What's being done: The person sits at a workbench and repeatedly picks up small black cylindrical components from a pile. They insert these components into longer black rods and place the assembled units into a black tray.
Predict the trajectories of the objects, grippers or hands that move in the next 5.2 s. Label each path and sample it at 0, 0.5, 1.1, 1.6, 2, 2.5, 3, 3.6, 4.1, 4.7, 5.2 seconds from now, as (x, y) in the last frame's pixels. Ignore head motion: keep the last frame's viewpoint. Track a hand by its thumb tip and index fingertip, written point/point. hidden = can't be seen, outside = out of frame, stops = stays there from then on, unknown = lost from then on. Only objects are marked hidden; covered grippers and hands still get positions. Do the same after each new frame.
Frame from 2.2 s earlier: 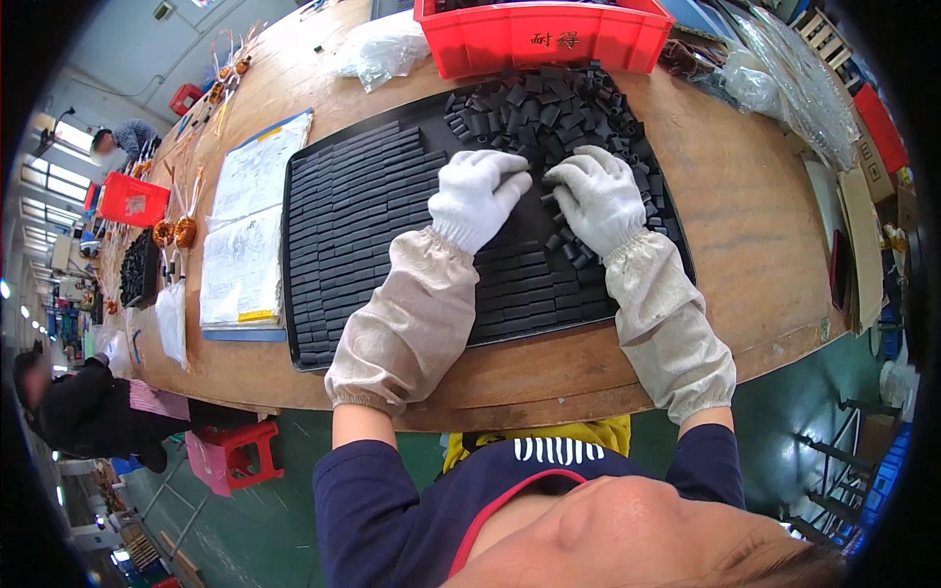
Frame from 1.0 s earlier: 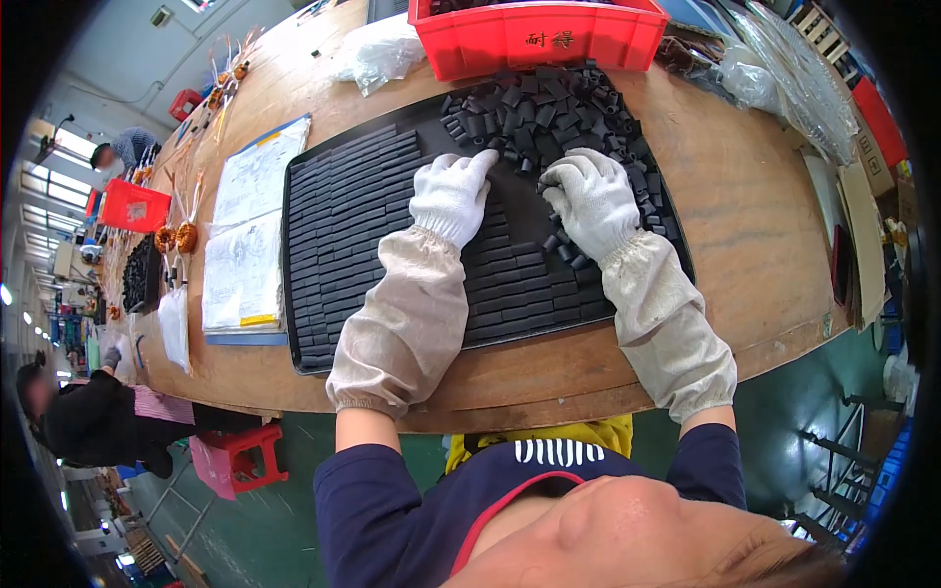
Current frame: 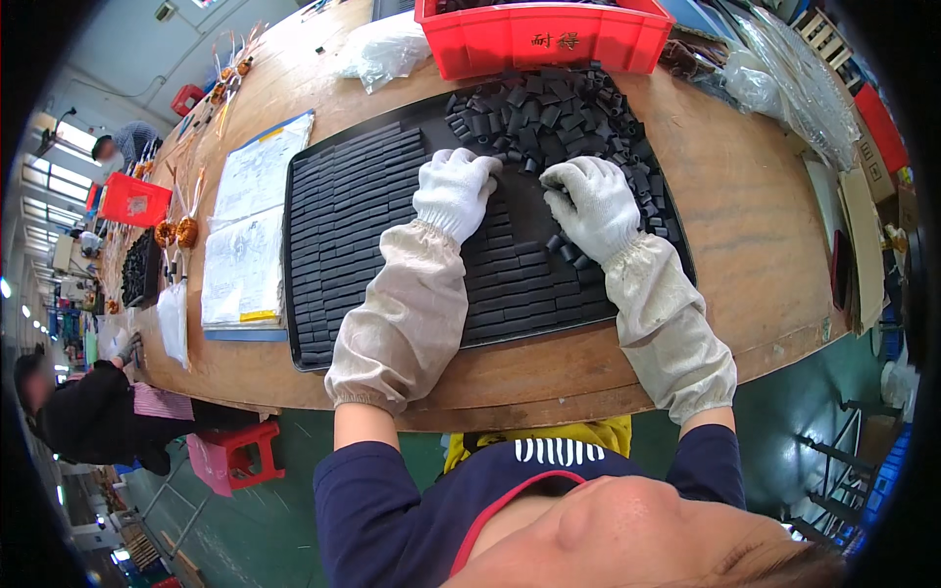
left hand: (487, 183)/(493, 166) (488, 179)/(491, 162) (487, 186)/(488, 173) (521, 184)/(522, 170) (540, 196)/(535, 173) (535, 200)/(535, 188) (535, 195)/(534, 183) (504, 171)/(505, 154) (470, 187)/(494, 176) (448, 175)/(474, 158) (449, 175)/(474, 156)
right hand: (554, 196)/(551, 180) (551, 194)/(548, 183) (551, 196)/(547, 186) (555, 190)/(550, 176) (562, 189)/(552, 182) (561, 185)/(554, 173) (557, 186)/(554, 169) (550, 192)/(552, 163) (555, 186)/(560, 152) (555, 188)/(556, 158) (555, 187)/(556, 159)

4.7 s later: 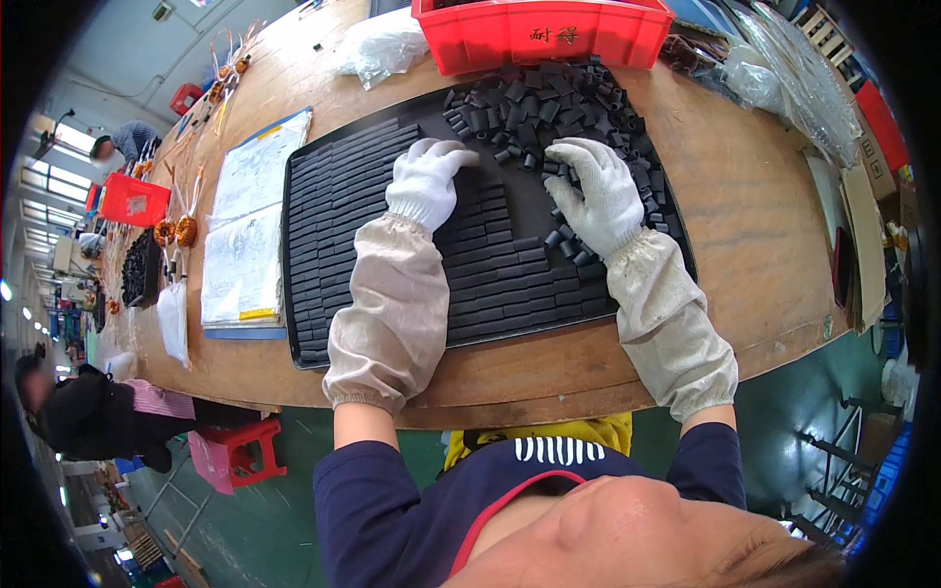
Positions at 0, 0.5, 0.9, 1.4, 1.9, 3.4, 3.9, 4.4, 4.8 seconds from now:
small black hollow cylinder: hidden hidden hidden hidden hidden hidden (558, 164) (542, 175) (545, 175)
left hand: (446, 170)/(472, 154) (447, 171)/(472, 151) (449, 172)/(469, 152) (494, 184)/(517, 171) (519, 192)/(532, 173) (530, 188)/(543, 185) (523, 186)/(527, 173) (523, 189)/(527, 174) (529, 192)/(533, 181)
right hand: (554, 183)/(555, 153) (554, 182)/(555, 154) (563, 174)/(564, 147) (552, 226)/(561, 201) (562, 172)/(577, 165) (555, 194)/(540, 178) (557, 177)/(546, 154) (552, 183)/(548, 163) (554, 181)/(554, 166)

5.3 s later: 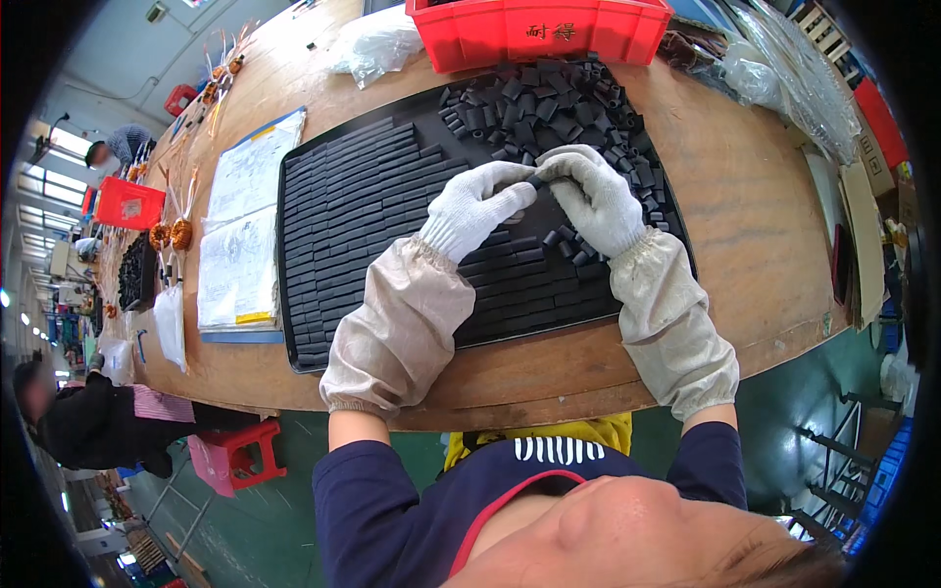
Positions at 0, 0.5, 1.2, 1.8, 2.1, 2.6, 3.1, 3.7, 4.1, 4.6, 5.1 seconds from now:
left hand: (528, 192)/(531, 181) (521, 227)/(535, 221) (507, 219)/(531, 218) (493, 210)/(518, 213) (494, 216)/(513, 218) (502, 220)/(514, 221) (500, 218)/(511, 220) (497, 213)/(514, 212) (493, 196)/(520, 189) stops
right hand: (556, 180)/(546, 172) (571, 168)/(561, 158) (553, 248)/(555, 224) (547, 234)/(550, 211) (547, 233)/(549, 211) (547, 231)/(550, 210) (545, 230)/(549, 211) (546, 197)/(543, 184) (598, 136)/(580, 145) (602, 134)/(590, 148) (594, 139)/(583, 147)

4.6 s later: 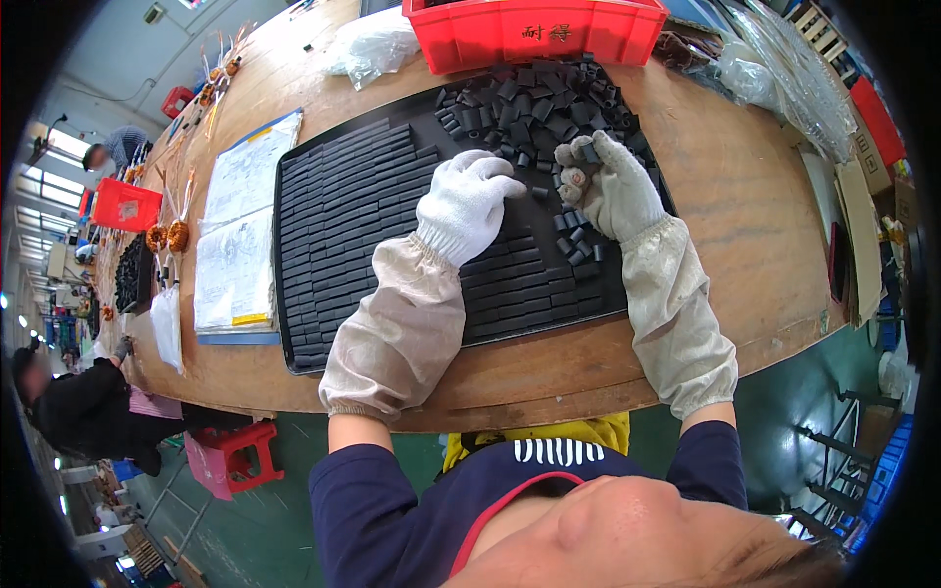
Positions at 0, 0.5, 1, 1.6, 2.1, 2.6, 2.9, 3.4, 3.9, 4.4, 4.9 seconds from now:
small black hollow cylinder: (590, 153) (584, 156) (583, 156) (579, 151) (589, 150) (580, 145) (575, 145) (567, 153) (541, 179) (537, 186) hidden
left hand: (493, 197)/(514, 192) (489, 198)/(515, 191) (489, 198)/(514, 192) (497, 183)/(496, 163) (511, 194)/(512, 164) (503, 179)/(509, 151) (514, 145)/(512, 116) (508, 149)/(510, 143) (526, 179)/(522, 148) (525, 196)/(535, 186) (526, 197)/(525, 182)
right hand: (597, 134)/(585, 149) (590, 139)/(579, 148) (590, 138)/(579, 147) (590, 137)/(574, 140) (597, 135)/(581, 143) (590, 134)/(579, 136) (586, 134)/(574, 136) (575, 142)/(564, 145) (541, 195)/(534, 172) (550, 190)/(536, 176) (555, 175)/(546, 154)

